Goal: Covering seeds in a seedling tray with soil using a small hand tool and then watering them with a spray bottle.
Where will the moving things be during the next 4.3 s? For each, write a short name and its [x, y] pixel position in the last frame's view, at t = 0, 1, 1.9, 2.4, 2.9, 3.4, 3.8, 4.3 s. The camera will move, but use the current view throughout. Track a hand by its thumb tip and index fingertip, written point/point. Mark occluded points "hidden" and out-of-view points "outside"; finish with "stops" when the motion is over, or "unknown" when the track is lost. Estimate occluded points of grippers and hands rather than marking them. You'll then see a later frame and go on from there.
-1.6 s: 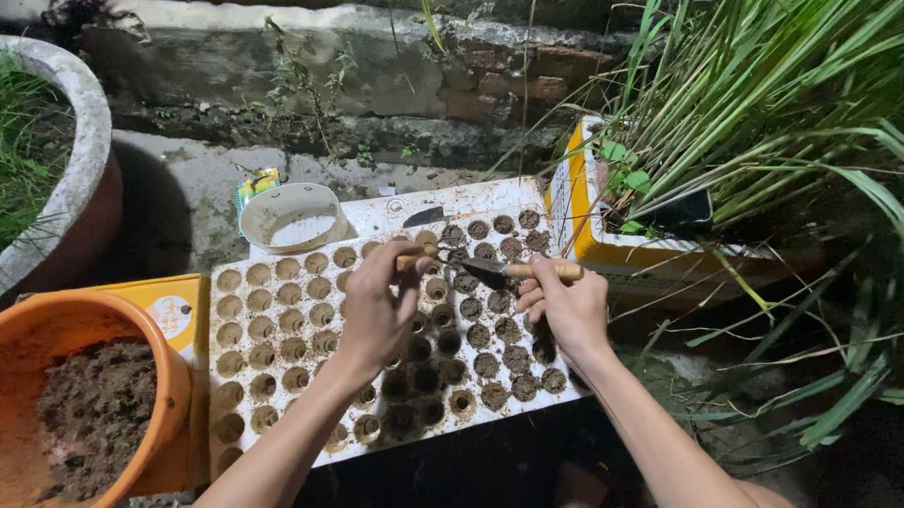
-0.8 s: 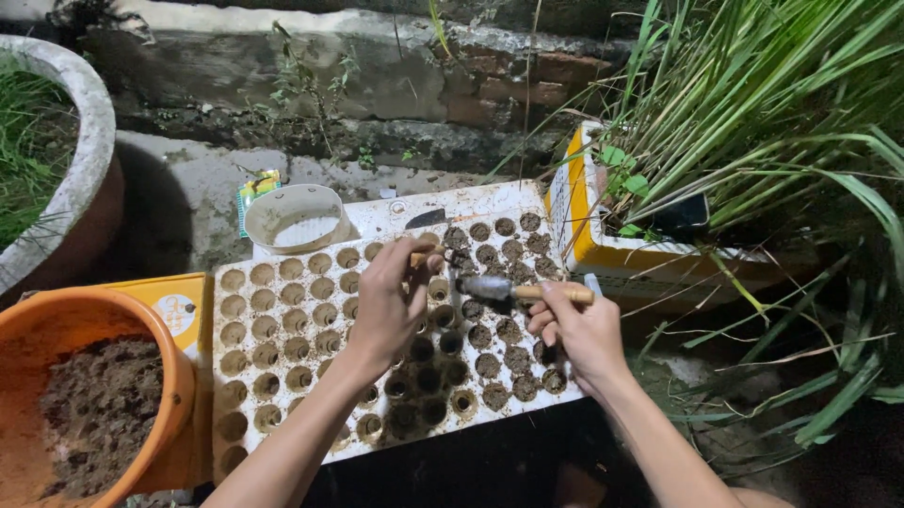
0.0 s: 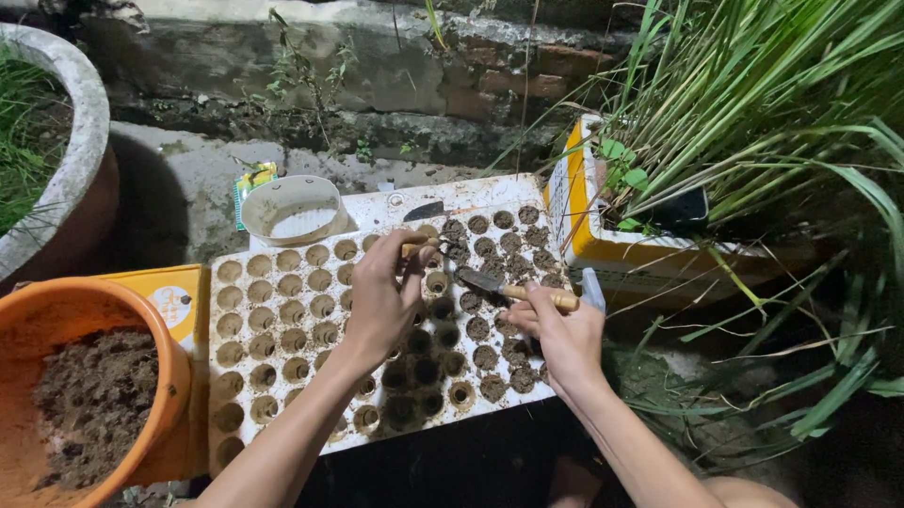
small wooden-handled trowel: [514, 291] [524, 252] [346, 321] [21, 375] outside [100, 345] [476, 241] [506, 225]
small wooden-handled hand rake: [425, 248] [425, 237] outside outside outside outside [44, 295] [435, 224]
left hand: [431, 246]/[430, 240] [424, 244]/[427, 232] outside outside outside outside [8, 309]/[28, 293] [442, 233]/[439, 218]
right hand: [528, 282]/[525, 290] [543, 243]/[535, 252] [362, 308]/[357, 305] outside/[27, 390] outside [102, 313]/[122, 332] [497, 222]/[489, 235] [512, 208]/[510, 228]

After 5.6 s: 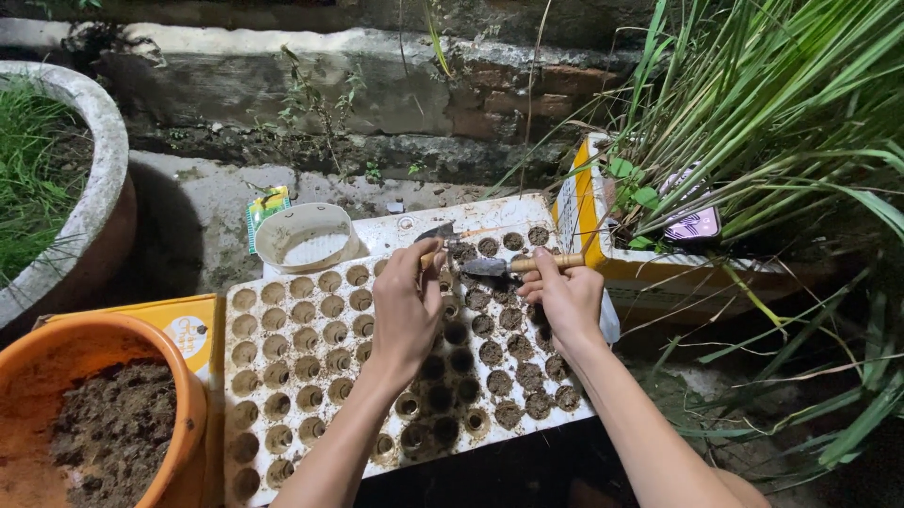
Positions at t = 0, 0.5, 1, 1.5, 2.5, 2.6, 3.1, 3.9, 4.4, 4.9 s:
small wooden-handled trowel: [520, 265] [527, 249] [520, 260] [509, 252] [528, 293] [532, 300] [535, 325] [545, 337] [566, 324] [554, 334]
small wooden-handled hand rake: [435, 253] [437, 253] [426, 253] [413, 254] [430, 257] [431, 255] [423, 257] [441, 309] [451, 333] [452, 333]
left hand: [438, 257]/[440, 240] [431, 268]/[438, 242] [425, 260]/[428, 245] [408, 258]/[414, 248] [432, 263]/[436, 251] [428, 261]/[430, 250] [419, 268]/[425, 253] [436, 332]/[445, 305] [444, 354]/[453, 325] [445, 348]/[454, 324]
right hand: [541, 244]/[529, 270] [551, 232]/[542, 251] [538, 237]/[533, 259] [525, 231]/[520, 256] [544, 269]/[541, 296] [548, 276]/[543, 307] [554, 311]/[548, 327] [569, 321]/[560, 336] [588, 320]/[578, 325] [568, 336]/[561, 326]

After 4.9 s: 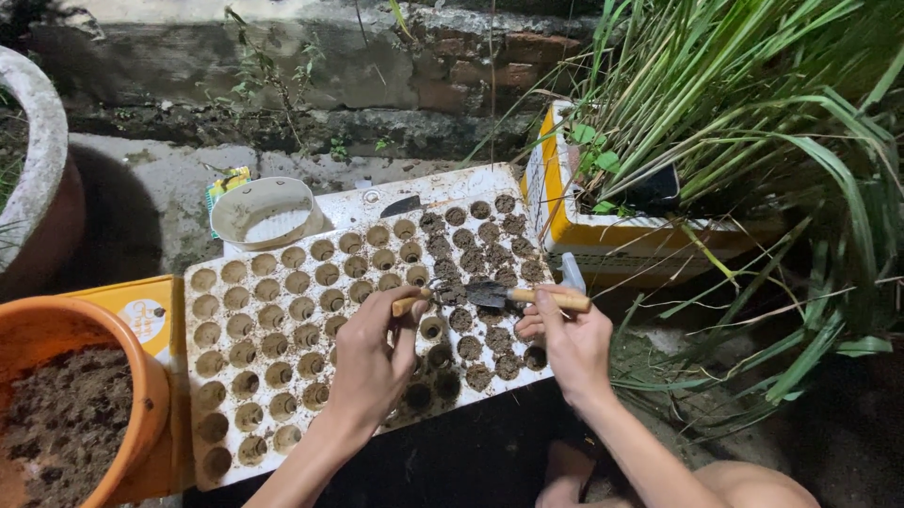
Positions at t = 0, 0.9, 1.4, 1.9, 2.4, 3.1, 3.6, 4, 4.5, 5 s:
small wooden-handled trowel: [524, 296] [520, 294] [528, 294] [532, 280] [499, 268] [450, 282] outside outside outside [279, 358]
small wooden-handled hand rake: [422, 298] [421, 294] [422, 292] [407, 279] [405, 266] [221, 291] outside outside outside outside
left hand: [416, 313]/[424, 289] [416, 306]/[424, 287] [415, 314]/[422, 284] [404, 295]/[407, 266] [402, 281]/[406, 257] [219, 296]/[224, 288] outside outside outside outside
right hand: [538, 297]/[531, 289] [540, 291]/[529, 295] [549, 290]/[538, 295] [550, 275]/[539, 276] [516, 250]/[512, 266] [478, 265]/[463, 282] outside outside outside [317, 335]/[299, 340]

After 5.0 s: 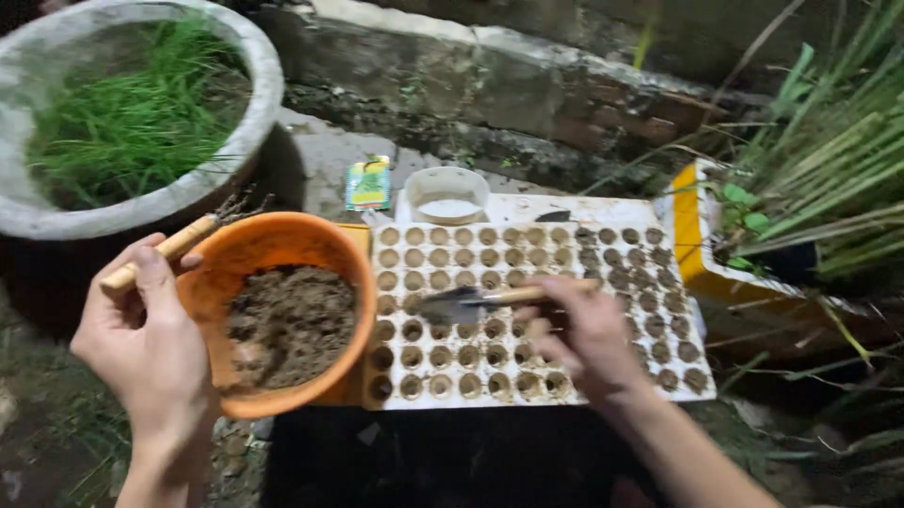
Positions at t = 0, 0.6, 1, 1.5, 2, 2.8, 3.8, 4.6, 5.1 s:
small wooden-handled trowel: [506, 296] [677, 327] [686, 321] [684, 333] [676, 333] [602, 305] [257, 278] [537, 283] [698, 367]
small wooden-handled hand rake: [184, 240] [577, 309] [619, 310] [620, 289] [599, 280] [205, 244] [170, 285] [224, 244] [616, 335]
left hand: [153, 252]/[166, 240] [566, 324]/[568, 301] [599, 336]/[626, 300] [606, 313]/[625, 282] [594, 296]/[598, 275] [180, 270]/[192, 250] [113, 312]/[147, 298] [200, 264]/[204, 245] [615, 351]/[617, 332]
right hand: [547, 284]/[524, 286] [696, 322]/[677, 330] [688, 326]/[683, 326] [709, 327]/[689, 336] [707, 333]/[690, 332] [627, 308]/[612, 302] [241, 281]/[253, 309] [577, 271]/[550, 284] [721, 363]/[708, 364]

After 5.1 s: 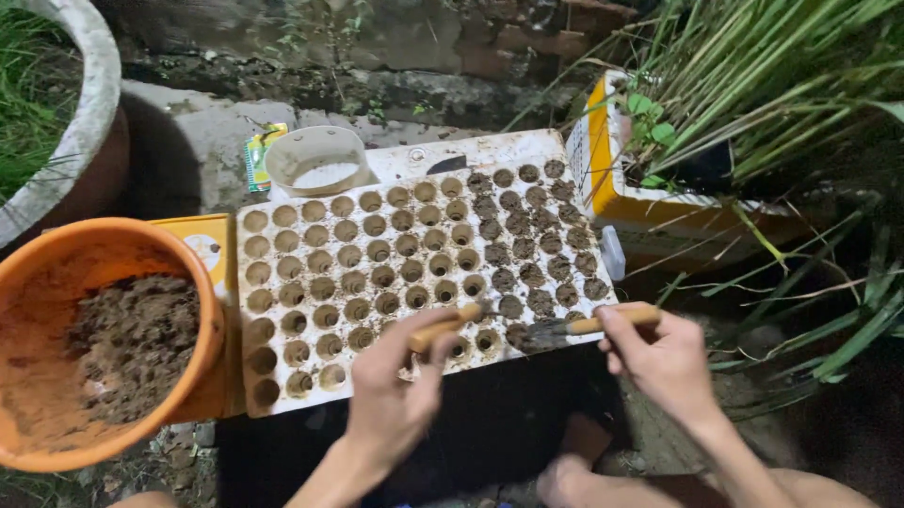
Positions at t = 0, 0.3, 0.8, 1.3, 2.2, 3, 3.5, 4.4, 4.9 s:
small wooden-handled trowel: [586, 326] [575, 339] [577, 342] [604, 341] [575, 340] [579, 333] [577, 333] [591, 333] [591, 337]
small wooden-handled hand rake: [458, 319] [496, 337] [440, 306] [481, 347] [480, 336] [439, 310] [441, 312] [452, 324] [447, 318]
left hand: [457, 338]/[459, 316] [507, 354]/[513, 324] [445, 329]/[445, 303] [488, 367]/[494, 332] [491, 364]/[498, 322] [444, 344]/[446, 304] [451, 342]/[450, 308] [463, 353]/[463, 321] [456, 346]/[455, 317]
right hand: [607, 319]/[597, 321] [599, 332]/[596, 328] [616, 331]/[599, 331] [646, 328]/[627, 325] [622, 329]/[607, 332] [624, 326]/[608, 324] [621, 328]/[606, 323] [625, 328]/[613, 322] [626, 328]/[614, 321]

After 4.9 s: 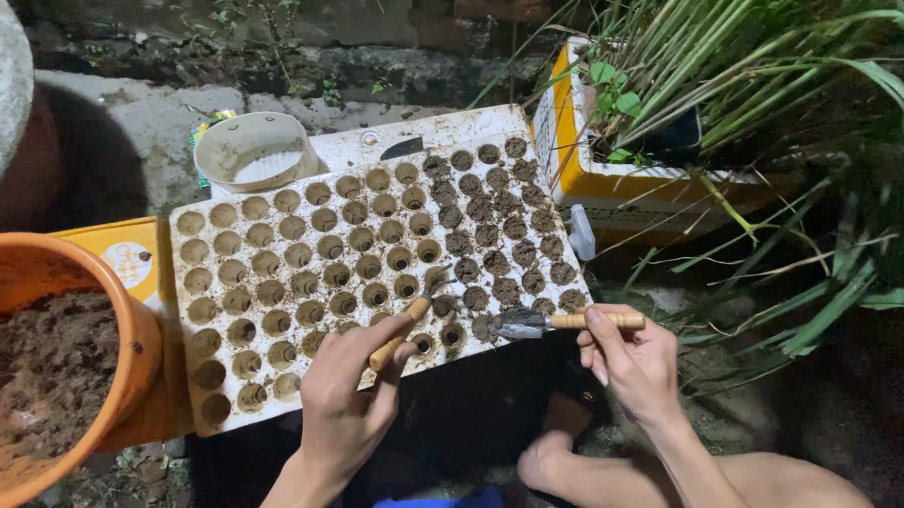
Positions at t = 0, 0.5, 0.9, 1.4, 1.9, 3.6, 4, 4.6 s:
small wooden-handled trowel: [566, 322] [545, 309] [559, 310] [541, 303] [532, 278] [346, 340] stops
small wooden-handled hand rake: [412, 313] [446, 315] [445, 315] [375, 301] [343, 322] [295, 378] stops
blue spray bottle with white nozzle: [582, 233] [582, 233] [582, 233] [582, 233] [582, 233] [581, 242] [698, 285] [643, 470]
left hand: [412, 349]/[409, 319] [446, 346]/[446, 314] [451, 343]/[448, 310] [378, 330]/[366, 303] [340, 352]/[326, 325] unknown
right hand: [594, 317]/[583, 310] [558, 320]/[557, 301] [574, 317]/[573, 305] [563, 304]/[557, 296] [555, 282]/[547, 277] [561, 250]/[578, 244] [692, 243]/[696, 244] [628, 425]/[629, 381]

